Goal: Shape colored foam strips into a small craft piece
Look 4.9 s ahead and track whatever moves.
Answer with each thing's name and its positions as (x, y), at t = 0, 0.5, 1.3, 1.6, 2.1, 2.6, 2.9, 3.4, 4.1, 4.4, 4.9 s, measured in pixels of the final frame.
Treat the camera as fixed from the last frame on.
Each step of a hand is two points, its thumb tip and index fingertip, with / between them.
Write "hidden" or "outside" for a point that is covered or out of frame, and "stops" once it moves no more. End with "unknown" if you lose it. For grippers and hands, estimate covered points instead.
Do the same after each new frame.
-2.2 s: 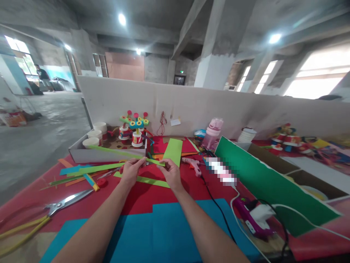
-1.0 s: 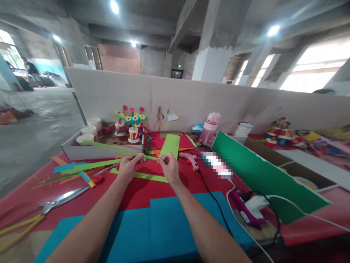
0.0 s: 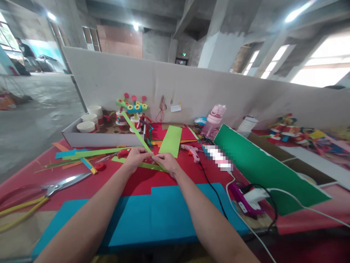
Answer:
light green foam strip (long, narrow): (143, 142) (141, 142) (126, 138) (140, 146) (146, 145) (154, 146) (156, 146) (177, 152) (172, 146) (167, 146) (164, 139)
left hand: (153, 153)/(150, 157) (151, 152)/(148, 155) (142, 141)/(139, 146) (153, 147)/(150, 154) (142, 141)/(140, 146) (125, 136)/(124, 141) (124, 136)/(121, 141) (147, 146)/(146, 148) (143, 148)/(138, 153) (135, 146)/(129, 151) (130, 141)/(128, 145)
right hand: (151, 156)/(151, 162) (152, 157)/(151, 161) (151, 148)/(153, 156) (155, 146)/(154, 159) (161, 146)/(159, 160) (164, 146)/(163, 159) (169, 144)/(167, 157) (153, 148)/(152, 155) (165, 145)/(164, 156) (181, 142)/(179, 153) (186, 142)/(176, 152)

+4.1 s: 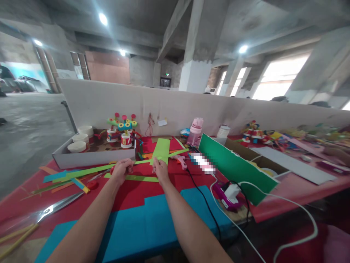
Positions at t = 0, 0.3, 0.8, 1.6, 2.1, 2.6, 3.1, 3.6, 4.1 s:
light green foam strip (long, narrow): (161, 157) (157, 157) (154, 152) (155, 165) (145, 161) (135, 156) (154, 165) (164, 163) (157, 163)
left hand: (135, 162)/(130, 167) (128, 161)/(122, 166) (122, 156)/(121, 160) (144, 163)/(141, 172) (133, 159)/(129, 169) (123, 155)/(121, 163) (143, 163)/(141, 171) (118, 151)/(119, 160) (126, 158)/(130, 162)
right hand: (154, 156)/(155, 167) (168, 152)/(168, 162) (172, 153)/(165, 162) (145, 161)/(146, 170) (154, 157)/(156, 168) (170, 152)/(168, 161) (145, 162)/(146, 172) (155, 158)/(154, 167) (148, 160)/(147, 171)

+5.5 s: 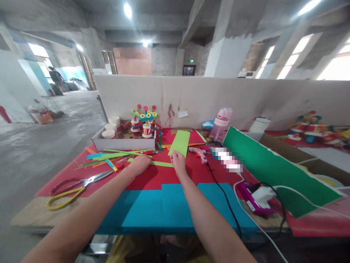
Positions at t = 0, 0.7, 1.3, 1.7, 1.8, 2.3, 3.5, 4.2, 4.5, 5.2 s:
light green foam strip (flat, wider): (155, 163) (154, 160) (162, 168) (161, 170) (162, 170) (161, 169) (160, 170) (166, 163) (174, 159) (174, 162)
left hand: (152, 162)/(150, 164) (148, 161)/(150, 164) (156, 171)/(158, 172) (158, 170)/(158, 174) (157, 169)/(159, 173) (156, 169)/(156, 173) (154, 170)/(152, 172) (161, 161)/(160, 163) (156, 150)/(160, 149) (154, 154)/(158, 153)
right hand: (172, 150)/(171, 158) (167, 164)/(165, 164) (163, 171)/(163, 172) (167, 172)/(167, 172) (168, 171)/(167, 172) (164, 171)/(167, 172) (163, 170)/(166, 170) (158, 169)/(162, 163) (164, 160)/(166, 157) (159, 162)/(160, 159)

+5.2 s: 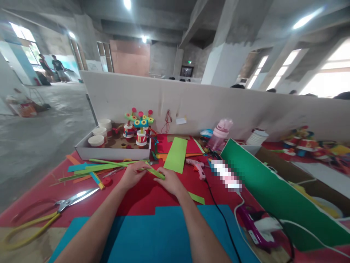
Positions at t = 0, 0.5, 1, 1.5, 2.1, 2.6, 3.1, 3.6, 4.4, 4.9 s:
light green foam strip (flat, wider): (171, 182) (174, 186) (177, 187) (179, 191) (179, 192) (178, 187) stops
right hand: (153, 180)/(155, 176) (151, 177)/(155, 173) (154, 173)/(155, 175) stops

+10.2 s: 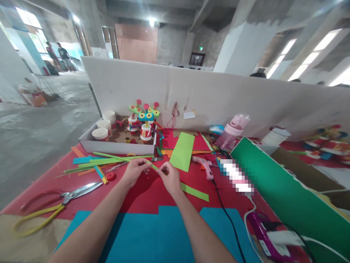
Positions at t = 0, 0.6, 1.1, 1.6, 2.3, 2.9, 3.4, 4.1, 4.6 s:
light green foam strip (flat, wider): (180, 186) (181, 186) (174, 182) (168, 179) (169, 180) (163, 176) (158, 171) (157, 170) (160, 172)

